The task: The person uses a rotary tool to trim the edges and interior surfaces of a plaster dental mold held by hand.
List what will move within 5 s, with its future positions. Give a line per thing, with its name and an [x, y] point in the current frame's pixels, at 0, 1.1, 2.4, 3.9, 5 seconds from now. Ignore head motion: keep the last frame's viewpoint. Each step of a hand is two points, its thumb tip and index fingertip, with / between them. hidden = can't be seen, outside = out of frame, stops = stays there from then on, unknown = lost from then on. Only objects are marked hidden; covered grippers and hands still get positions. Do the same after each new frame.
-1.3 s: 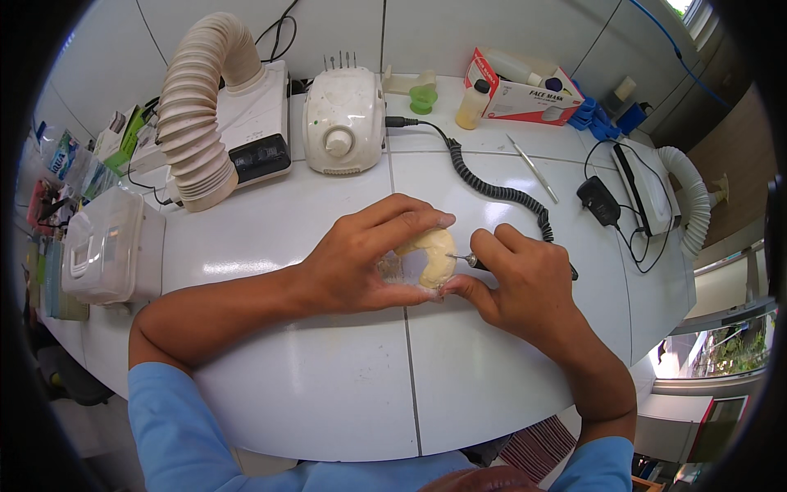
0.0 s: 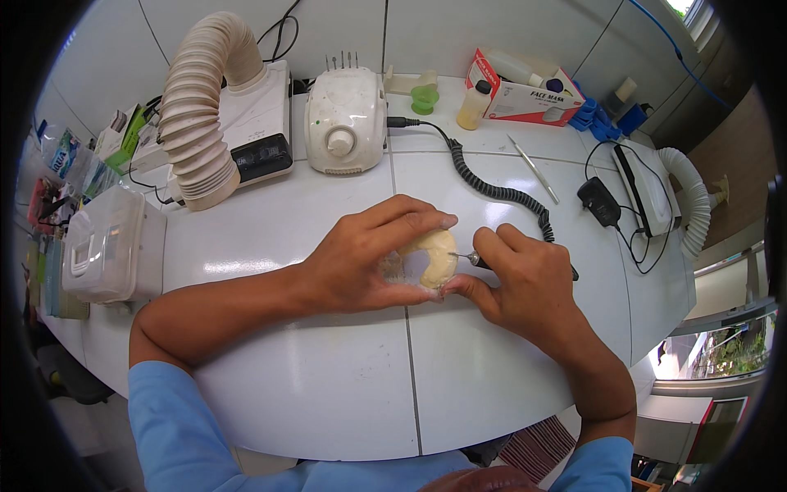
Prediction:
right hand: [444, 290]/[485, 257] [444, 298]/[490, 250] [441, 309]/[485, 257] [440, 304]/[481, 255] [441, 301]/[480, 255]

